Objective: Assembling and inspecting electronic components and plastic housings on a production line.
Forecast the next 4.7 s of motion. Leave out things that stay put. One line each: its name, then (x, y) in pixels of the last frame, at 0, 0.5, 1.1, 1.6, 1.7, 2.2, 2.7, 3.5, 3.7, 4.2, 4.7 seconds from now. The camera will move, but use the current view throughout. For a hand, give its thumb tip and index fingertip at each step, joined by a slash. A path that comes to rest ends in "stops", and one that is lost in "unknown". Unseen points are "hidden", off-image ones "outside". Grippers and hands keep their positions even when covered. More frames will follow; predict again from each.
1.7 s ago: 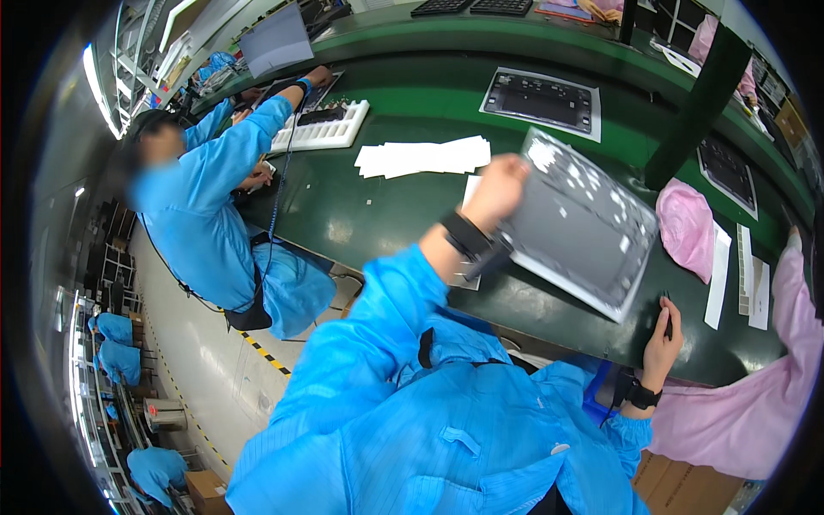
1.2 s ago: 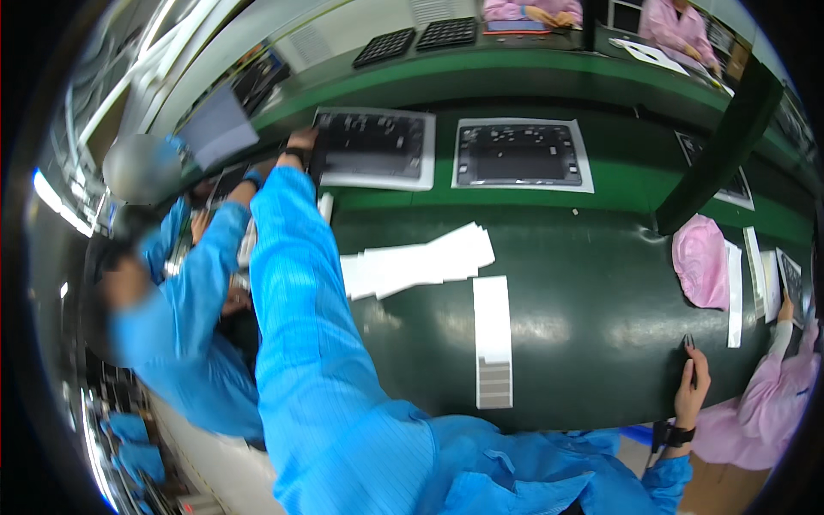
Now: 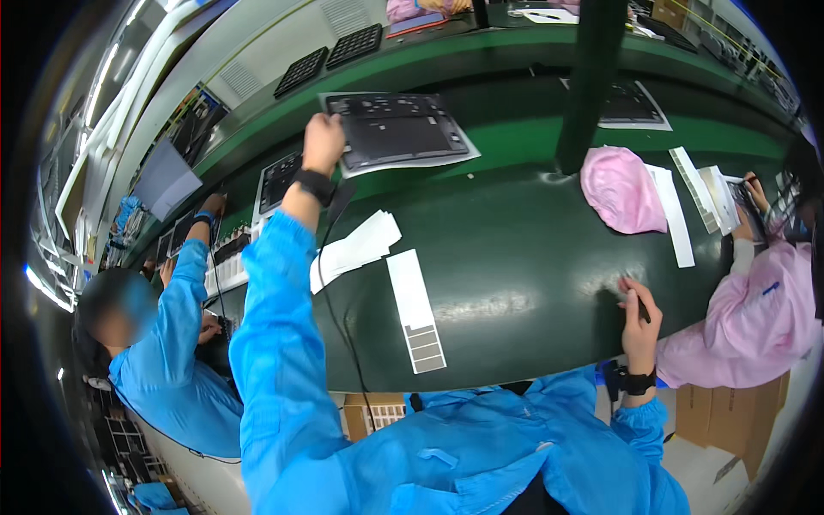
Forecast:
dark tablet housing on white sheet: (393, 131) (583, 263) (559, 302) stops
black tweezers: (636, 299) (647, 310) (658, 321) (496, 324) (484, 322) (478, 329) (481, 325) (539, 326) (538, 328) (538, 330) (576, 311)
white backing strip with gray stickers: (416, 310) (416, 310) (416, 310) (439, 317) (443, 318) (448, 321) (449, 320) (421, 303) stops
left hand: (333, 119)/(331, 123) (463, 257)/(474, 241) (483, 349)/(478, 330) (456, 352)/(432, 320) (460, 354)/(435, 320) (462, 360)/(442, 324) (461, 358)/(442, 322) (490, 357)/(490, 334) (490, 358)/(490, 335) (514, 367)/(501, 334) (485, 359)/(472, 328)
right hand: (629, 292)/(623, 282) (645, 289)/(618, 264) (653, 311)/(651, 298) (478, 321)/(474, 323) (467, 321)/(464, 320) (464, 326)/(472, 331) (464, 323)/(462, 317) (525, 320)/(521, 314) (525, 324)/(522, 319) (525, 325)/(522, 320) (576, 298)/(568, 302)

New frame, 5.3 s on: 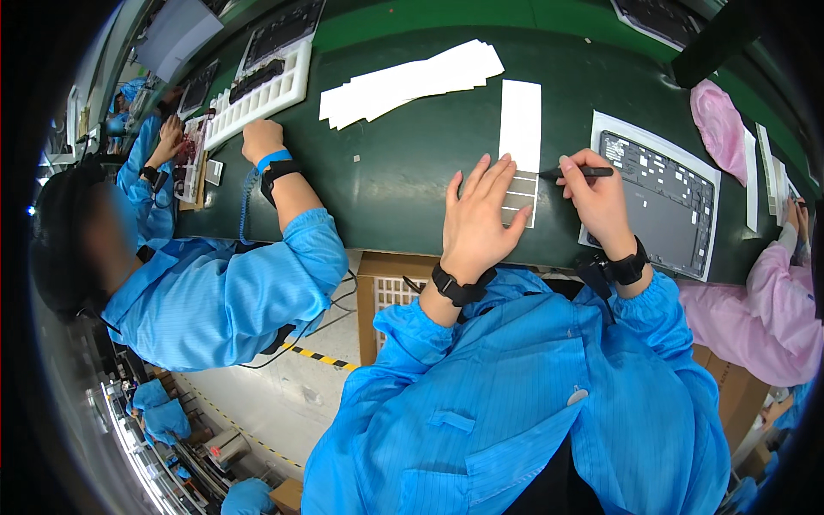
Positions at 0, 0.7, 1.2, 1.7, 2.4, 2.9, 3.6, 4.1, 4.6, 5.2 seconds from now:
black tweezers: (575, 173) (575, 175) (580, 173) (737, 251) (723, 263) (720, 264) (745, 274) (693, 198) (563, 165) (573, 163)
right hand: (562, 162)/(561, 172) (559, 165)/(560, 175) (566, 162)/(559, 160) (736, 237)/(731, 234) (717, 253)/(712, 250) (717, 254)/(712, 252) (749, 262)/(743, 259) (689, 183)/(681, 190) (548, 157)/(550, 168) (559, 150)/(554, 154)

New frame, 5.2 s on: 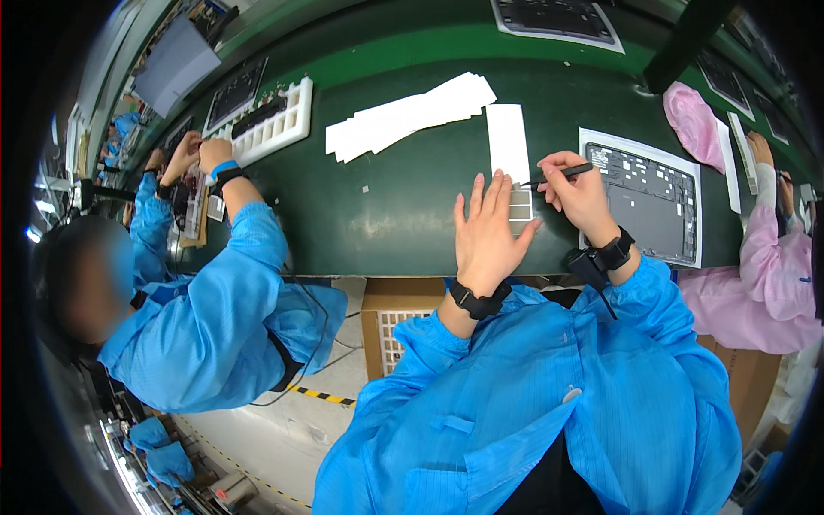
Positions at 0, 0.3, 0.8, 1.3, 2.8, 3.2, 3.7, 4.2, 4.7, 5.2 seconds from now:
dark tablet housing on white sheet: (640, 200) (640, 200) (640, 200) (640, 200) (643, 195) (567, 48) (355, 47) (326, 48) stops
dark tablet housing on white sheet: (555, 19) (555, 19) (555, 19) (555, 19) (555, 19) (555, 19) (555, 19) (478, 12) (478, 22) (489, 9)
black tweezers: (559, 175) (680, 182) (705, 202) (703, 201) (694, 229) (690, 227) (693, 245) (688, 244) (688, 235) (686, 228)
left hand: (532, 223)/(504, 178) (517, 214)/(495, 177) (674, 249)/(673, 223) (677, 236)/(681, 199) (596, 156)/(587, 168) (456, 1)/(457, 11) (295, 45)/(293, 51) (408, 7)/(401, 10) (414, 7)/(407, 10) outside
right hand: (546, 165)/(541, 169) (674, 169)/(668, 165) (700, 194)/(695, 194) (699, 197)/(696, 197) (691, 226)/(695, 215) (685, 223)/(685, 219) (690, 234)/(690, 229) (687, 232)/(687, 225) (682, 233)/(685, 227) (681, 225)/(684, 217)

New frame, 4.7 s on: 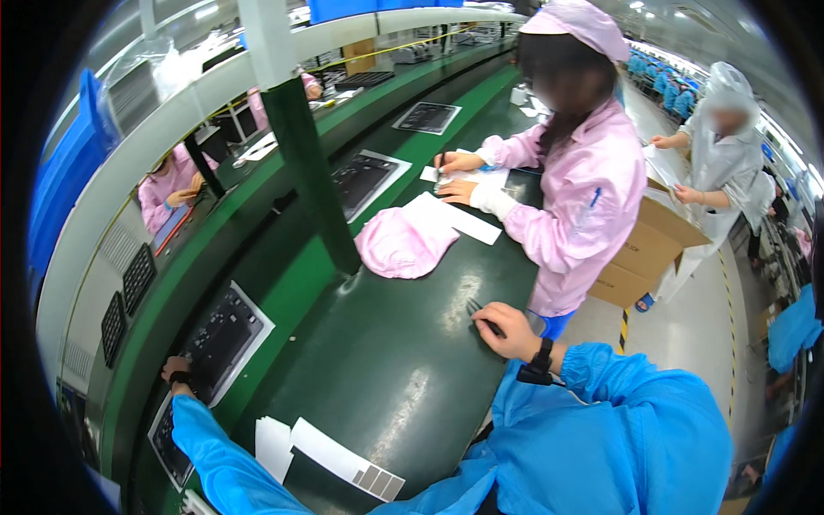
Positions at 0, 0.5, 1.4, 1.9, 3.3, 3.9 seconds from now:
dark tablet housing on white sheet: (221, 340) (212, 341) (430, 371) (430, 378) stops
black tweezers: (487, 319) (480, 319) (495, 320) hidden (401, 443) (429, 389)
white backing strip with gray stickers: (345, 461) (345, 461) (345, 461) (345, 461) (376, 467) (372, 468)
left hand: (180, 358)/(178, 362) (145, 352)/(151, 358) (359, 404)/(355, 405) (404, 478)/(374, 470) (420, 466)/(385, 459) (408, 474)/(377, 459)
right hand: (482, 325)/(478, 319) (474, 324)/(470, 317) (491, 327)/(484, 309) (496, 287)/(485, 275) (392, 452)/(401, 452) (415, 394)/(408, 395)

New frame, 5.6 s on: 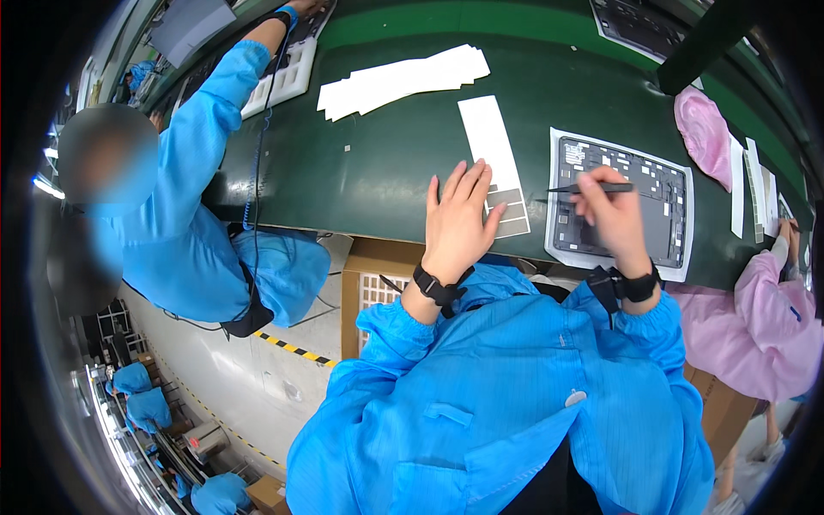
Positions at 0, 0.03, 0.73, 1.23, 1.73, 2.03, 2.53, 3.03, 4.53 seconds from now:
black tweezers: (592, 188) (579, 186) (551, 187) (693, 204) (699, 236) (696, 238) (698, 239) (716, 232) (536, 167)
right hand: (587, 177)/(583, 184) (569, 177)/(566, 185) (537, 182)/(537, 183) (688, 189)/(682, 187) (693, 229)/(687, 228) (689, 233)/(687, 231) (690, 231)/(690, 233) (714, 217)/(707, 222) (525, 161)/(522, 168)

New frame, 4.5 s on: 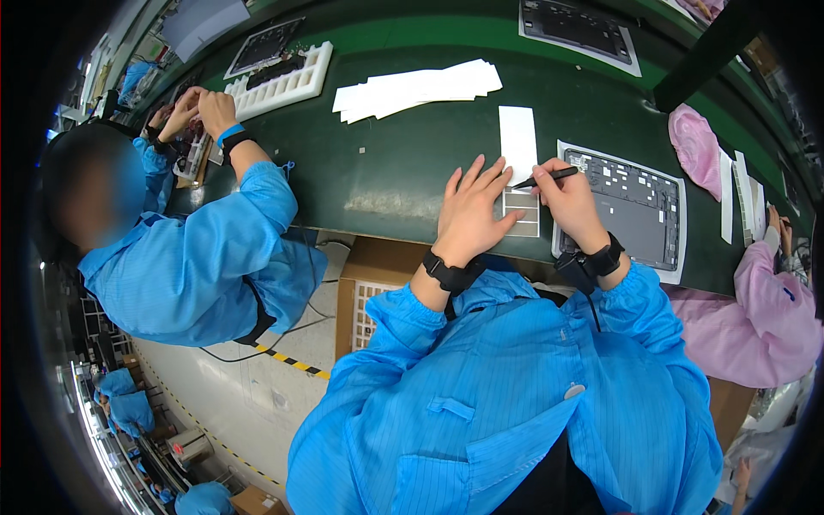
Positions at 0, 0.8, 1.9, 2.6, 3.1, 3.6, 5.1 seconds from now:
dark tablet housing on white sheet: (621, 209) (621, 209) (621, 209) (616, 213) (621, 202) (555, 41) (467, 15)
dark tablet housing on white sheet: (578, 31) (578, 31) (578, 31) (578, 31) (578, 31) hidden (607, 51)
black tweezers: (546, 178) (694, 208) (703, 211) (713, 205) (684, 232) (669, 227) (669, 229)
right hand: (536, 171)/(532, 178) (692, 199)/(687, 197) (705, 201)/(698, 203) (709, 194)/(697, 193) (676, 237)/(678, 233) (661, 226)/(664, 229) (660, 229)/(664, 229)

